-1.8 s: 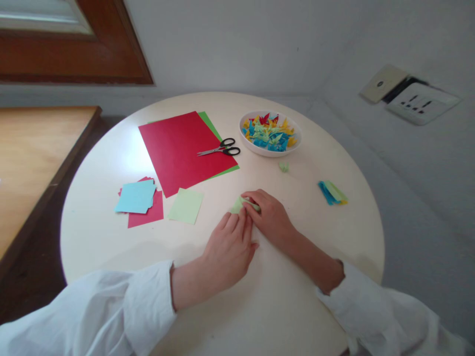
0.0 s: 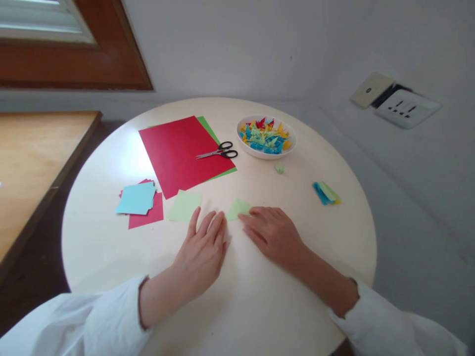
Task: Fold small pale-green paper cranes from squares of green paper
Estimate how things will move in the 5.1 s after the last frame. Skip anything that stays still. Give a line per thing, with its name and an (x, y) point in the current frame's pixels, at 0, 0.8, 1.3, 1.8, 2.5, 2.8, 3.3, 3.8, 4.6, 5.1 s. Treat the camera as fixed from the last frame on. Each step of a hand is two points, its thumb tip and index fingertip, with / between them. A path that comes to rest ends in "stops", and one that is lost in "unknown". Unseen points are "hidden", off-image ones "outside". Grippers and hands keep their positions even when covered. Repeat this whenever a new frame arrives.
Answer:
partly folded pale-green paper: (237, 210) (240, 210) (241, 211) (234, 218) (233, 205) (232, 205) (231, 201) (233, 201) (229, 197) (229, 196)
left hand: (226, 239)/(226, 221) (233, 223)/(230, 210) (226, 218)/(239, 218) (217, 214)/(227, 216) (222, 208)/(227, 209) (222, 209)/(228, 211) (228, 208)/(223, 203) (230, 205)/(222, 211) (227, 202)/(220, 208) (229, 201)/(217, 203)
right hand: (247, 226)/(239, 217) (247, 217)/(247, 206) (244, 223)/(237, 214) (248, 227)/(233, 214) (243, 208)/(239, 211) (235, 210)/(238, 213) (232, 209)/(239, 197) (227, 211)/(236, 201) (229, 204)/(231, 198) (233, 198)/(235, 197)

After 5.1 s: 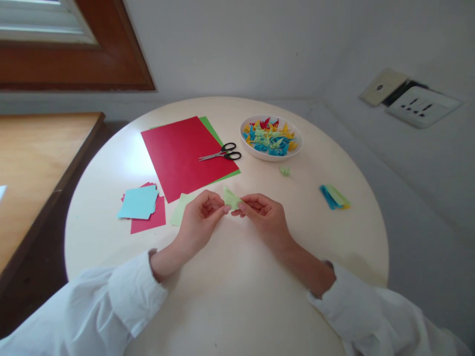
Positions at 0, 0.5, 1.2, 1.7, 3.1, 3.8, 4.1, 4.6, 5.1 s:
partly folded pale-green paper: (232, 201) (231, 202) (233, 204) (237, 205) (242, 206) (242, 210) (241, 213) (238, 215) (234, 211)
left hand: (233, 206)/(221, 208) (235, 209)/(221, 208) (234, 212)/(230, 221) (234, 212)/(230, 220) (236, 213)/(233, 218) (235, 213)/(232, 220) (235, 213)/(231, 223) (243, 213)/(237, 222) (235, 207)/(233, 214)
right hand: (237, 203)/(239, 202) (237, 206)/(239, 204) (235, 209)/(238, 208) (237, 209)/(238, 213) (241, 206)/(249, 214) (239, 205)/(250, 216) (242, 203)/(244, 209) (243, 203)/(246, 210) (239, 209)/(242, 213)

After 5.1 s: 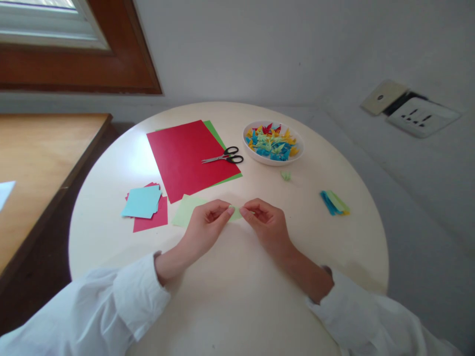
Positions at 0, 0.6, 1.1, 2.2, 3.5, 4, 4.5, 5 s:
partly folded pale-green paper: (235, 214) (234, 218) (240, 214) (244, 211) stops
left hand: (237, 209)/(234, 216) (235, 210)/(236, 217) (240, 217)/(237, 223) (239, 224)/(238, 218) (235, 217)/(237, 217) stops
right hand: (240, 211)/(243, 216) (238, 213)/(242, 219) (238, 213)/(238, 215) (241, 209)/(243, 199) (242, 217)/(242, 214) (243, 215)/(245, 215) (242, 212)/(243, 212) (244, 206)/(244, 210)

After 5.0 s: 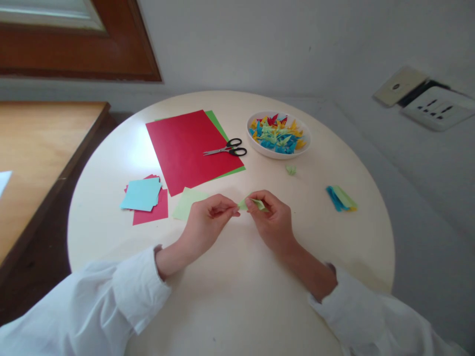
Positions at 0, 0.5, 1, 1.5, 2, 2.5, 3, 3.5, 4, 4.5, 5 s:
partly folded pale-green paper: (247, 205) (247, 205) (247, 206) (248, 206) (248, 206) (247, 207) (246, 206) (237, 201) (229, 207) (224, 210) (222, 210)
left hand: (237, 209)/(236, 212) (239, 210)/(235, 208) (249, 209)/(241, 206) (251, 210)/(244, 214) (252, 211)/(244, 213) (250, 210)/(247, 216) (246, 209)/(245, 216) (235, 205)/(227, 213) (235, 210)/(237, 205) (231, 208)/(232, 210) (236, 207)/(234, 211)
right hand: (247, 200)/(247, 204) (249, 201)/(249, 203) (251, 203)/(249, 204) (250, 205)/(249, 206) (250, 205)/(249, 204) (247, 207)/(245, 207) (244, 207)/(243, 209) (246, 205)/(242, 206) (242, 207)/(239, 204) (241, 211)/(236, 211) (241, 210)/(242, 210)

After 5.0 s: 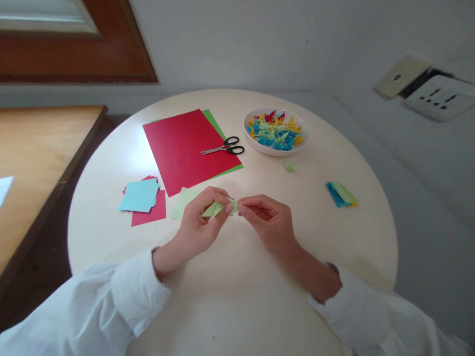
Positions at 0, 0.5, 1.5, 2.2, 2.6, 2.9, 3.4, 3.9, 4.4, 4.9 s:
partly folded pale-green paper: (219, 209) (218, 207) (218, 204) (217, 204) (217, 205) (217, 206) (219, 205) (223, 204) (230, 201) (231, 201)
left hand: (233, 205)/(231, 209) (230, 201)/(227, 205) (230, 199)/(222, 200) (230, 197)/(221, 199) (230, 198)/(221, 199) (230, 198)/(221, 200) (233, 199)/(222, 199) (238, 203)/(227, 198) (229, 205)/(222, 201) (233, 205)/(224, 202)
right hand: (238, 208)/(238, 208) (235, 208)/(237, 209) (233, 206)/(241, 206) (231, 206)/(239, 198) (234, 206)/(237, 202) (234, 205)/(239, 203) (233, 205)/(237, 195) (232, 206)/(235, 196) (242, 203)/(237, 200) (240, 205)/(233, 204)

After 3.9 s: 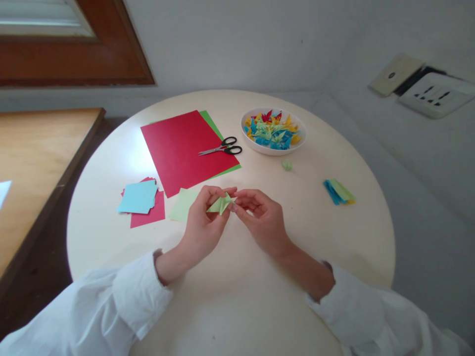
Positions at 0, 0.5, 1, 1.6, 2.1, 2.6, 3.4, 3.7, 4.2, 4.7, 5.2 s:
partly folded pale-green paper: (221, 204) (229, 201) (229, 201) (233, 200) (235, 201) (234, 201) (233, 195) (233, 196) (236, 203) (236, 207) (234, 207)
left hand: (236, 203)/(225, 198) (228, 205)/(221, 201) (232, 205)/(222, 202) (240, 206)/(223, 200) (237, 206)/(222, 191) (231, 205)/(221, 191) (235, 202)/(219, 188) (228, 202)/(216, 185) (227, 209)/(224, 192) (229, 210)/(230, 205) (231, 209)/(236, 208)
right hand: (230, 206)/(233, 196) (240, 203)/(236, 199) (238, 204)/(232, 204) (239, 200)/(237, 203) (240, 199)/(239, 205) (241, 201)/(234, 204) (238, 203)/(231, 200) (239, 208)/(233, 209) (241, 203)/(240, 205) (242, 209)/(244, 215) (239, 211)/(239, 214)

